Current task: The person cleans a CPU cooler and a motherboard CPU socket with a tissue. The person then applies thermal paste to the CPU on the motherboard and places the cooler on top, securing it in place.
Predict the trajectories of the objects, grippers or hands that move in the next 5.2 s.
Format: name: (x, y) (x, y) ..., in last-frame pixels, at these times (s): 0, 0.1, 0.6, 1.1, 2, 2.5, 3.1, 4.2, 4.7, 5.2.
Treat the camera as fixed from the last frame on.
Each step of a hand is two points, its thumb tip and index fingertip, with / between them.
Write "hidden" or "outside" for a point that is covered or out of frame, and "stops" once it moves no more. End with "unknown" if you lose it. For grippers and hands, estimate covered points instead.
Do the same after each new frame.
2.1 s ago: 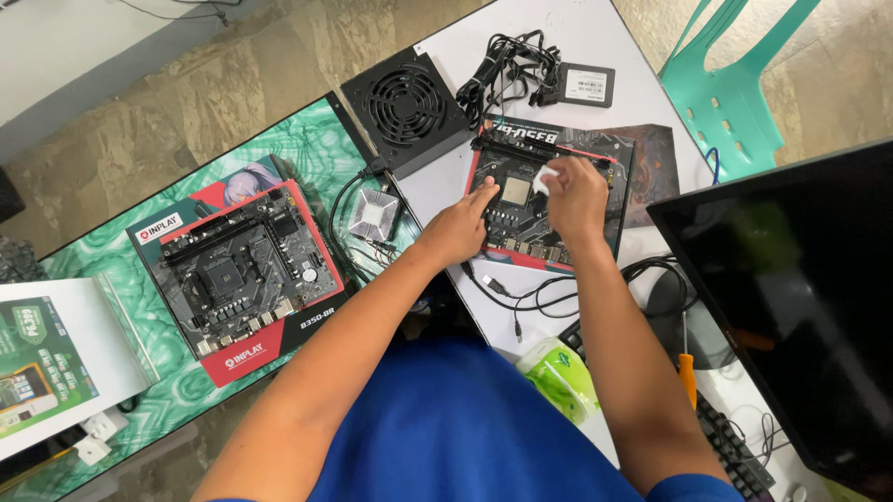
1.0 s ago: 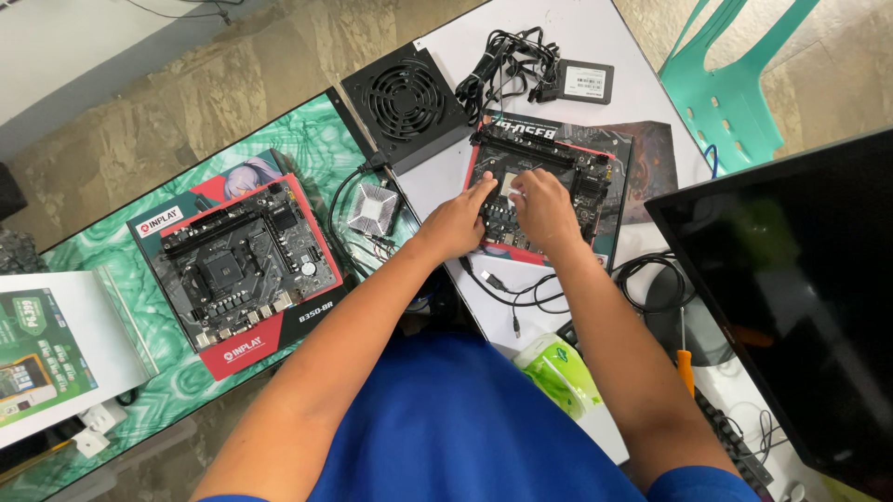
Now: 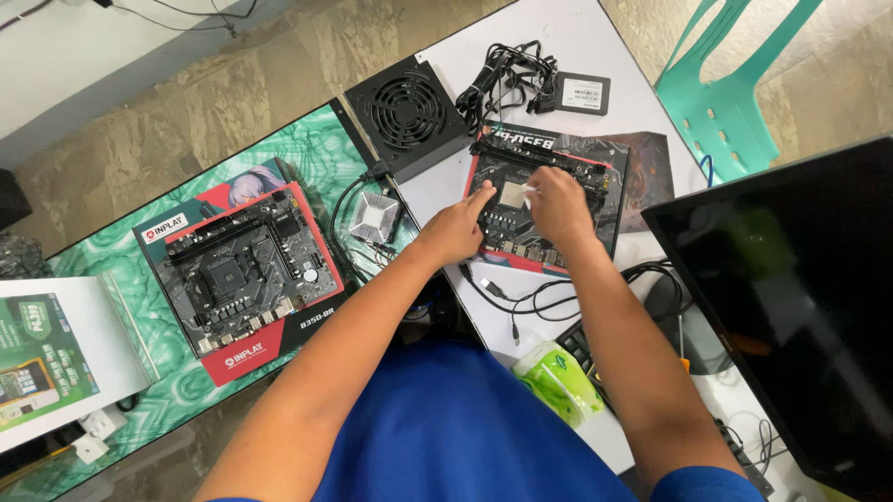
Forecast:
white tissue: (527, 194) (538, 181) (513, 183) (506, 187) (545, 203) (523, 320) stops
right hand: (526, 189)/(534, 182) (534, 179)/(544, 173) (510, 181)/(520, 174) (506, 181)/(517, 174) (546, 200)/(558, 193) (548, 252)/(555, 248) (518, 211)/(531, 181) (528, 187)/(530, 176) (527, 180)/(530, 177) (529, 184)/(532, 165)

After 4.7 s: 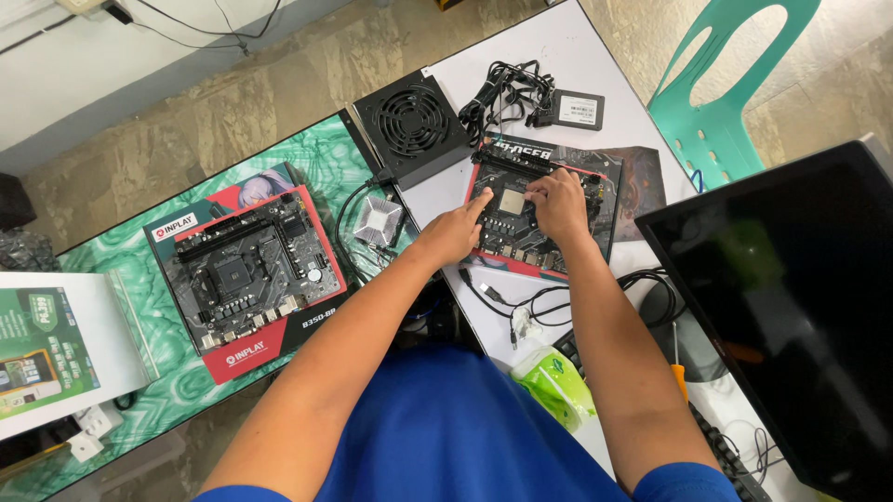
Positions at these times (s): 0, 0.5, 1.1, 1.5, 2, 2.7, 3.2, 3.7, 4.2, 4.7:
square silver CPU: (512, 202) (512, 202) (517, 200) (519, 200) (520, 200) (517, 200) (520, 191) (473, 202) (373, 207) (249, 211)
left hand: (477, 229)/(487, 189) (477, 228)/(489, 191) (466, 242)/(473, 210) (462, 252)/(468, 218) (462, 251)/(470, 218) (463, 250)/(470, 216) (468, 232)/(465, 201) (456, 193)/(483, 193) (353, 200)/(397, 185) (242, 206)/(281, 187)
right hand: (526, 190)/(528, 188) (528, 193)/(531, 176) (514, 216)/(517, 188) (517, 214)/(522, 193) (517, 216)/(524, 193) (515, 217)/(526, 190) (514, 207)/(526, 182) (471, 225)/(474, 189) (370, 236)/(351, 194) (249, 244)/(208, 207)

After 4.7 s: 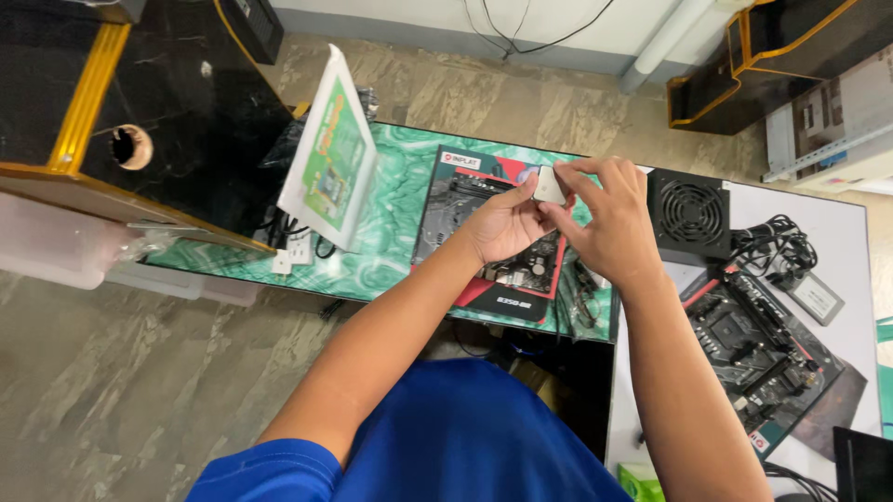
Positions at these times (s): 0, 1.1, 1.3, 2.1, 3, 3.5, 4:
square silver CPU: (551, 185) (482, 194) (486, 196) (486, 218) stops
left hand: (526, 174)/(560, 181) (475, 186)/(504, 191) (477, 184)/(504, 188) (410, 231)/(421, 226) (418, 237)/(426, 228) (420, 245)/(425, 235) (427, 253)/(430, 236)
right hand: (548, 211)/(556, 168) (493, 226)/(495, 179) (493, 219)/(489, 179) (491, 236)/(493, 209) stops

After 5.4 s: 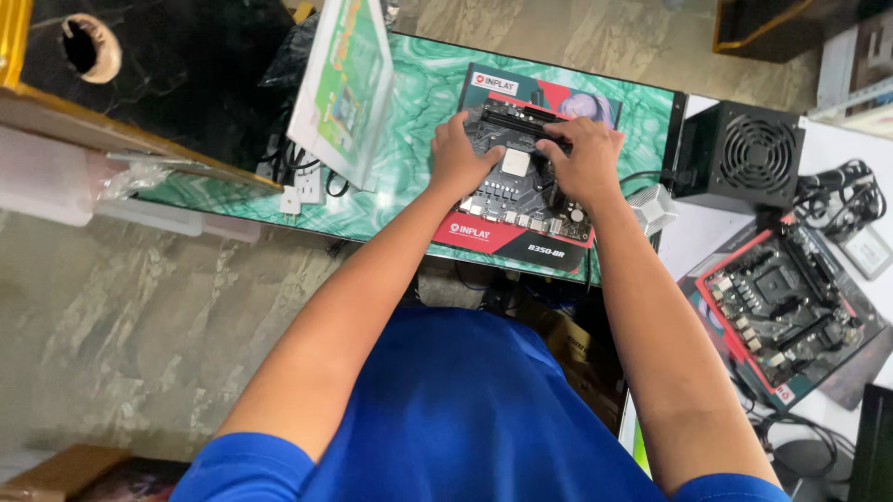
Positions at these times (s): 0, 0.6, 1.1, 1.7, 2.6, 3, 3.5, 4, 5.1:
left hand: (506, 149)/(465, 104) (504, 163)/(464, 101) (508, 164)/(461, 99) (499, 159)/(448, 93) (523, 141)/(455, 76) (525, 145)/(456, 77) (517, 146)/(450, 88) (507, 154)/(443, 95) (517, 162)/(461, 102)
right hand: (538, 144)/(546, 130) (524, 146)/(524, 148) (522, 135)/(524, 138) (519, 134)/(519, 133) (527, 132)/(527, 129) (529, 124)/(531, 122) (527, 130)/(527, 130) (518, 153)/(515, 147) (530, 179)/(529, 172)

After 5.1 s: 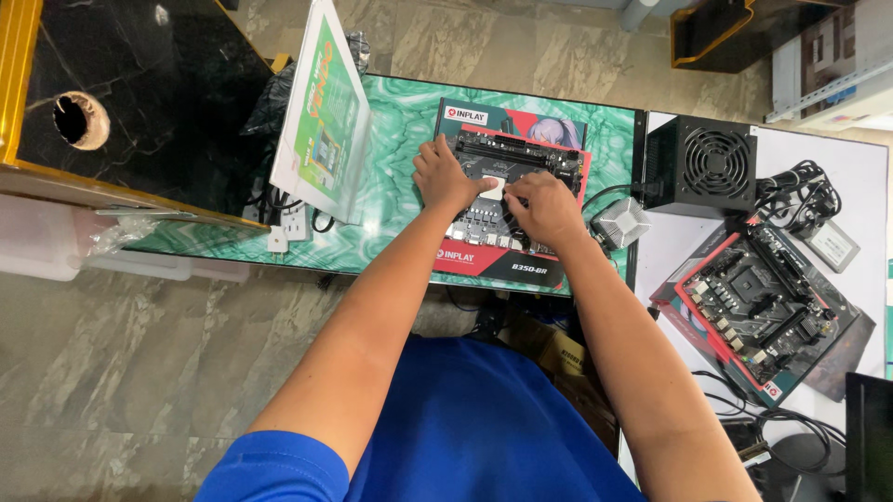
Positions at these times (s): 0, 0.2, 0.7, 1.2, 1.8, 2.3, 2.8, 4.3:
left hand: (496, 184)/(437, 131) (497, 184)/(437, 133) (494, 185)/(435, 131) (488, 189)/(432, 131) (457, 186)/(436, 139) (466, 159)/(455, 111) (467, 147)/(454, 103) (480, 208)/(459, 165)
right hand: (509, 200)/(507, 193) (509, 204)/(506, 196) (504, 218)/(505, 202) (572, 200)/(576, 182) (609, 231)/(630, 214) (610, 290)/(612, 283) (630, 330)/(639, 320) (477, 199)/(489, 150)

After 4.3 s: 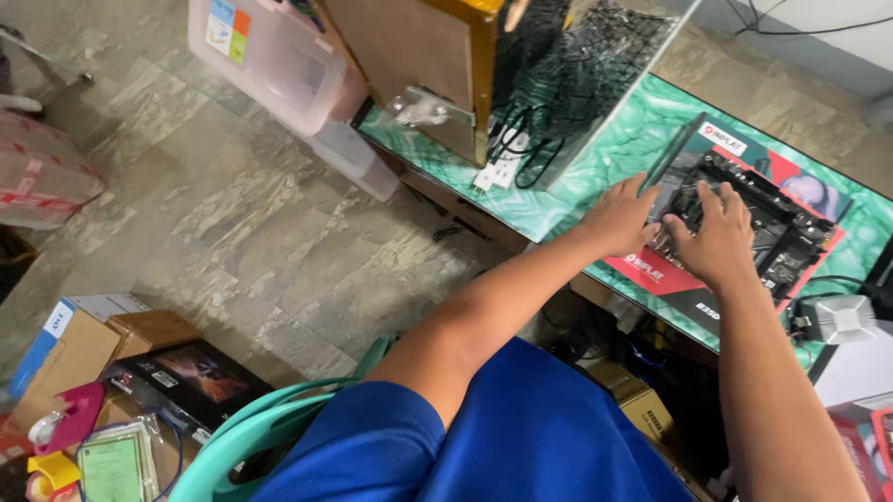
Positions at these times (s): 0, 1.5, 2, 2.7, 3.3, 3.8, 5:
thermal paste syringe: hidden hidden hidden hidden (487, 283) (714, 150) (694, 127)
left hand: (659, 230)/(660, 180) (580, 275)/(571, 257) (512, 195)/(515, 187) (516, 205)/(516, 194) (474, 292)/(479, 276) (723, 165)/(721, 151) (710, 148)/(693, 132)
right hand: (663, 220)/(701, 178) (617, 272)/(635, 242) (594, 239)/(612, 214) (637, 251)/(655, 232) (643, 253)/(642, 241) (730, 196)/(697, 202) (662, 176)/(663, 181)

